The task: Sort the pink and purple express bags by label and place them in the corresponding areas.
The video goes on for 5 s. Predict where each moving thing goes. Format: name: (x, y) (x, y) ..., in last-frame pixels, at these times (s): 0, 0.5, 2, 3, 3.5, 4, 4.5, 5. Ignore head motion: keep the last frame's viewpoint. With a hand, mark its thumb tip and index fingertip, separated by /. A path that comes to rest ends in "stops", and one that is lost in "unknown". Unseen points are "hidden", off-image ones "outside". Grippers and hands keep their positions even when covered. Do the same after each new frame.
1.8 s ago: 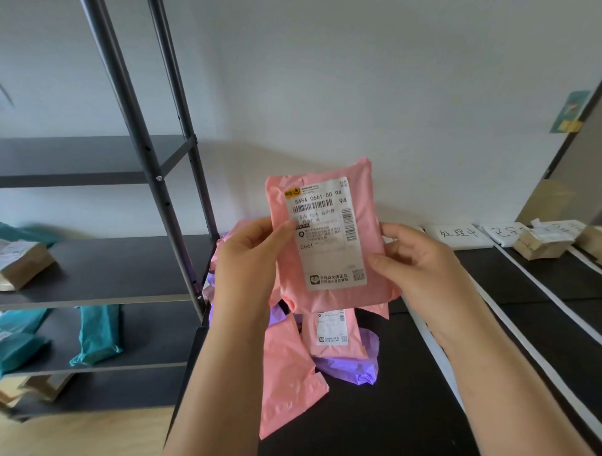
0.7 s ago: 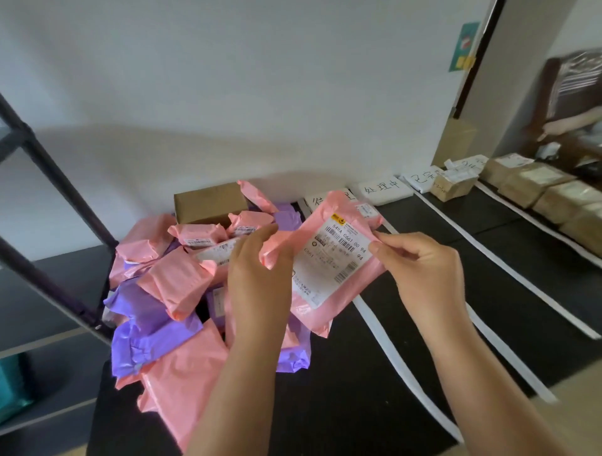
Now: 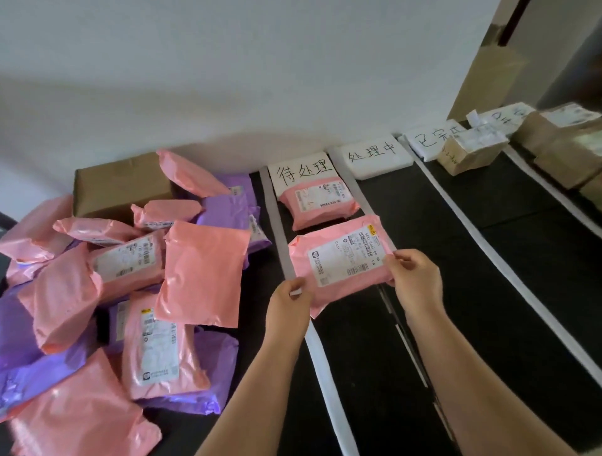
pink express bag with yellow-logo label: (343, 258) (340, 213) hidden hidden hidden hidden hidden hidden
pink express bag with red handwriting: (203, 274) (203, 274) (187, 271) outside outside outside outside hidden
left hand: (308, 287)/(302, 274) (314, 262)/(316, 261) (136, 305)/(139, 288) outside outside outside unknown
right hand: (387, 257)/(389, 253) (369, 252)/(370, 241) (219, 293)/(223, 280) outside outside outside outside unknown

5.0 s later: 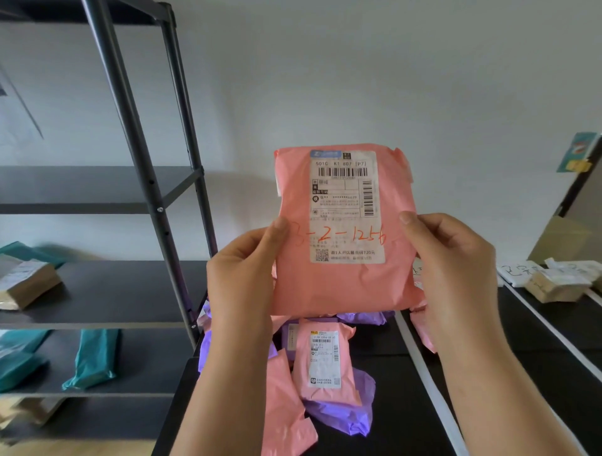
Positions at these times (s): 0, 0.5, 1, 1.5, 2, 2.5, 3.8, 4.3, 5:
pink express bag with red handwriting: (344, 228) (344, 223) (347, 232) (347, 234) (347, 239) (359, 239) outside outside outside
left hand: (283, 217)/(289, 224) (284, 228)/(287, 219) (286, 228)/(290, 225) (278, 200)/(281, 213) (268, 205)/(287, 234) (297, 222)/(298, 230) outside outside outside
right hand: (404, 214)/(398, 234) (403, 217)/(397, 227) (396, 213)/(402, 220) (414, 204)/(408, 232) (405, 213)/(405, 242) (423, 214)/(415, 239) outside outside outside

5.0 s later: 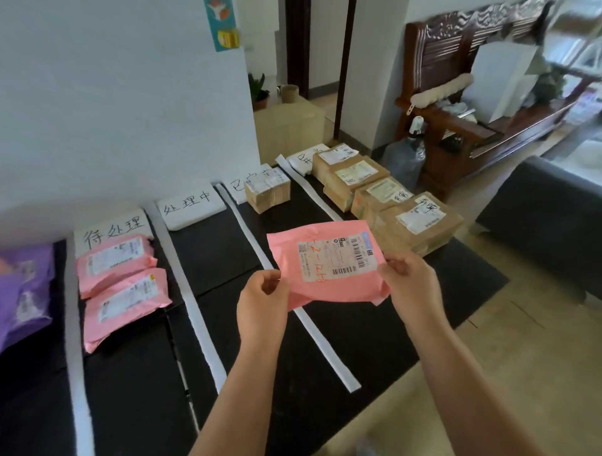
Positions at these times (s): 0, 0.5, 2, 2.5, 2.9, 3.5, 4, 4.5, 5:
pink express bag with red handwriting: (328, 262) (301, 232) (291, 211) stops
left hand: (286, 279)/(280, 271) (285, 235)/(279, 233) outside outside outside outside outside unknown
right hand: (381, 265)/(385, 250) (340, 213)/(333, 207) (146, 381)/(138, 361) outside outside outside outside outside unknown

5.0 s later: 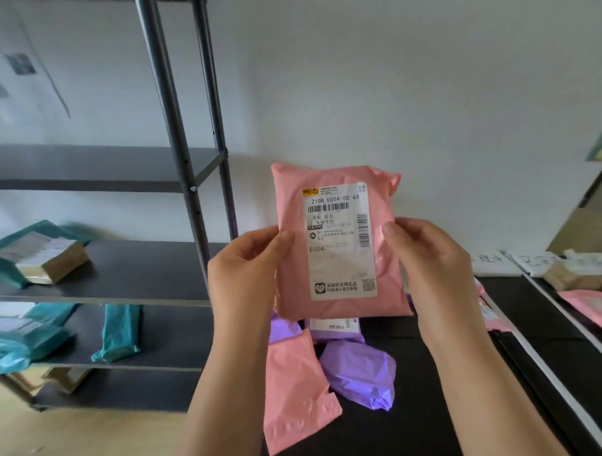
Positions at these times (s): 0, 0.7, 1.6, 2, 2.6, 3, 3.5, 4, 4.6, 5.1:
pink express bag with yellow-logo label: (340, 242) (355, 262) (365, 224) (334, 219) (343, 243) (341, 240) (322, 229) (329, 229) (344, 275) (412, 315)
left hand: (286, 232)/(282, 229) (283, 213)/(287, 222) (311, 237)/(311, 242) (281, 224)/(283, 235) (286, 222)/(269, 262) (280, 228)/(278, 268) (273, 234)/(269, 230) (277, 234)/(274, 227) (307, 259)/(309, 253) (369, 278)/(349, 253)
right hand: (388, 224)/(385, 227) (415, 221)/(411, 223) (422, 218)/(410, 228) (394, 232)/(385, 242) (396, 230)/(395, 245) (396, 231)/(391, 243) (378, 258)/(373, 252) (380, 257)/(374, 246) (374, 262)/(379, 231) (471, 298)/(471, 295)

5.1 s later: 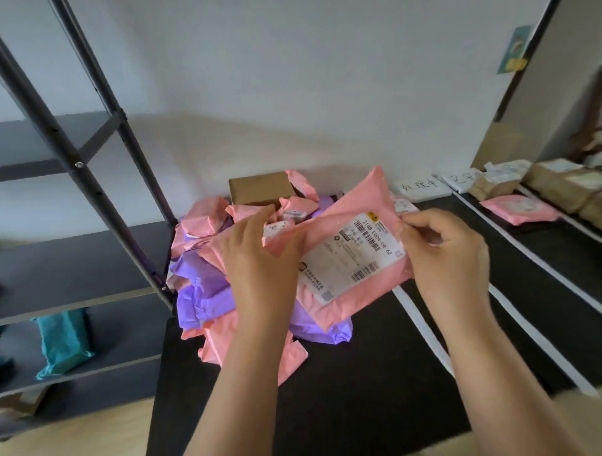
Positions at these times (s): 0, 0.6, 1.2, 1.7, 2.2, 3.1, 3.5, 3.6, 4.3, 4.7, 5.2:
pink express bag with yellow-logo label: (346, 256) (447, 248) (430, 215) (425, 217) (421, 229) stops
purple express bag with yellow-logo label: (322, 325) (322, 325) (322, 325) (322, 325) (322, 325) (327, 310) (334, 278) (331, 271) (324, 240) (337, 235) (317, 197)
left hand: (298, 228)/(274, 206) (396, 267)/(392, 269) (403, 238)/(392, 236) (398, 242)/(386, 233) (337, 297)/(336, 284) (301, 340)/(303, 319) (296, 296)/(292, 268) (293, 278)/(289, 250) (298, 200)/(295, 187) (304, 222)/(314, 193) (278, 213)/(287, 214)
right hand: (397, 226)/(397, 223) (468, 253)/(467, 249) (433, 232)/(434, 222) (431, 227)/(432, 221) (383, 262)/(380, 252) (353, 310)/(349, 308) (369, 271)/(364, 270) (368, 264)/(362, 263) (337, 223)/(335, 220) (338, 214)/(331, 210) (379, 189)/(389, 171)

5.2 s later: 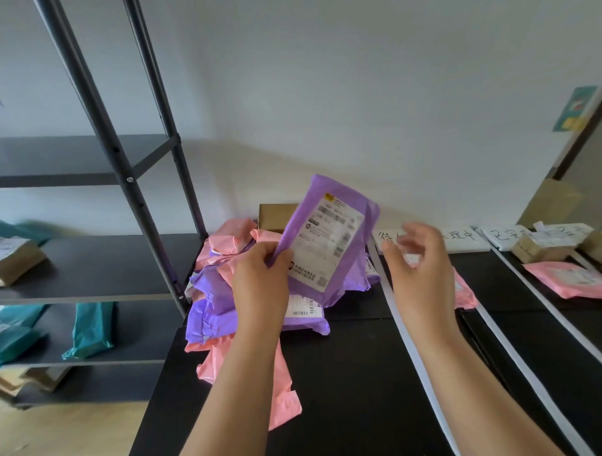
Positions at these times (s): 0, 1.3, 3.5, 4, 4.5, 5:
purple express bag with yellow-logo label: (325, 239) (326, 249) (324, 253) (350, 275) (427, 307) (458, 329)
left hand: (283, 249)/(291, 252) (276, 202)/(278, 206) (289, 240)/(297, 252) (315, 269)/(326, 276) (403, 286)/(398, 274) (438, 341)/(425, 332)
right hand: (385, 241)/(398, 225) (367, 237)/(371, 235) (358, 239)/(356, 259) (398, 259)/(411, 231) (477, 295)/(480, 291) (512, 328)/(508, 326)

